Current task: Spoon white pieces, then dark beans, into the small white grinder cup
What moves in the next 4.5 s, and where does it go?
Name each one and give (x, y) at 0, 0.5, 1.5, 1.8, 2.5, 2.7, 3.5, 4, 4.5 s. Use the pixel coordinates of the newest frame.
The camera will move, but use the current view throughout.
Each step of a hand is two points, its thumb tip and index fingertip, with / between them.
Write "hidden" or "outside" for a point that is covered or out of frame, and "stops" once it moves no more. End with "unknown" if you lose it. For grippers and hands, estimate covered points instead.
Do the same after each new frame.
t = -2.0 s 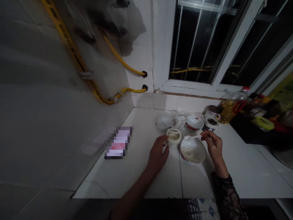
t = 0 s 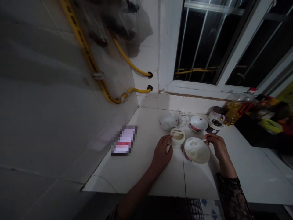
small white plastic spoon: (199, 142) (185, 136) (195, 149) (198, 148) (186, 135) (184, 137) (195, 150) (198, 145) (198, 141)
right hand: (207, 138)/(204, 139) (194, 136)/(190, 136) (201, 142)/(198, 143) (205, 140)/(202, 141) (194, 136)/(190, 136) (195, 141)/(188, 140) (200, 143)/(197, 145) (206, 140)/(203, 140) (206, 138)/(204, 138)

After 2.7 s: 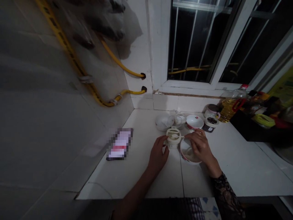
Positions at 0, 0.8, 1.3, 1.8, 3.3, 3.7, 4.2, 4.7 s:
small white plastic spoon: (180, 136) (191, 148) (194, 144) (194, 139) (196, 147) (196, 143) (183, 133) (196, 139)
right hand: (190, 140)/(184, 140) (196, 142)/(193, 144) (202, 138)/(199, 139) (202, 136)/(200, 137) (202, 140)/(198, 141) (204, 137)/(202, 138) (192, 134)/(188, 134) (203, 135)/(200, 137)

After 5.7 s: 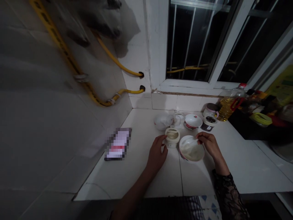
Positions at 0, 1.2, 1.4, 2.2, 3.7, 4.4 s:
small white plastic spoon: (193, 142) (192, 136) (191, 139) (194, 140) (188, 148) (190, 149)
right hand: (199, 137)/(196, 139) (202, 132)/(198, 134) (198, 138)/(194, 140) (201, 135)/(199, 136) (193, 140)/(189, 143) (196, 142)/(193, 144)

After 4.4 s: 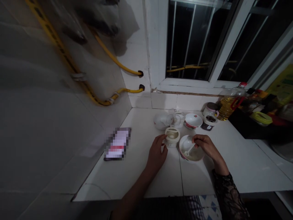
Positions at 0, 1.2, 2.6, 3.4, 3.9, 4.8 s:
small white plastic spoon: (190, 149) (178, 135) (195, 138) (193, 137) (192, 148) (186, 131)
right hand: (196, 142)/(194, 143) (189, 137)/(182, 136) (202, 134)/(200, 135) (202, 133)/(199, 134) (197, 140)/(194, 142) (196, 129)/(194, 130)

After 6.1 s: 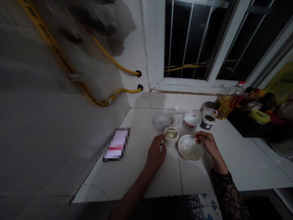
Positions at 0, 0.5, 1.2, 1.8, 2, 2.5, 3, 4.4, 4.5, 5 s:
small white plastic spoon: (191, 144) (193, 140) (178, 131) (177, 133) (176, 134) (192, 137) (190, 147) (194, 145) stops
right hand: (197, 137)/(195, 139) (201, 135)/(199, 135) (189, 136)/(182, 135) (187, 135)/(180, 135) (187, 135)/(180, 135) (198, 134)/(194, 138) (198, 140)/(194, 143) (201, 139)/(199, 142) stops

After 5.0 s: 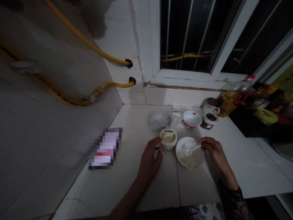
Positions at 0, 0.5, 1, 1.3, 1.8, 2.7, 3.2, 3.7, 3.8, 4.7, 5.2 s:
small white plastic spoon: (194, 149) (193, 149) (195, 145) (188, 134) (198, 145) (197, 151) (189, 137) (186, 136) (189, 136) (192, 152) (197, 147)
right hand: (202, 142)/(198, 145) (201, 143)/(198, 145) (203, 142)/(202, 142) (199, 133)/(196, 134) (208, 139)/(203, 141) (206, 143)/(203, 145) (201, 135)/(198, 136) (199, 139)/(194, 139) (203, 137)/(198, 137) (200, 144)/(198, 147) (205, 141)/(203, 142)

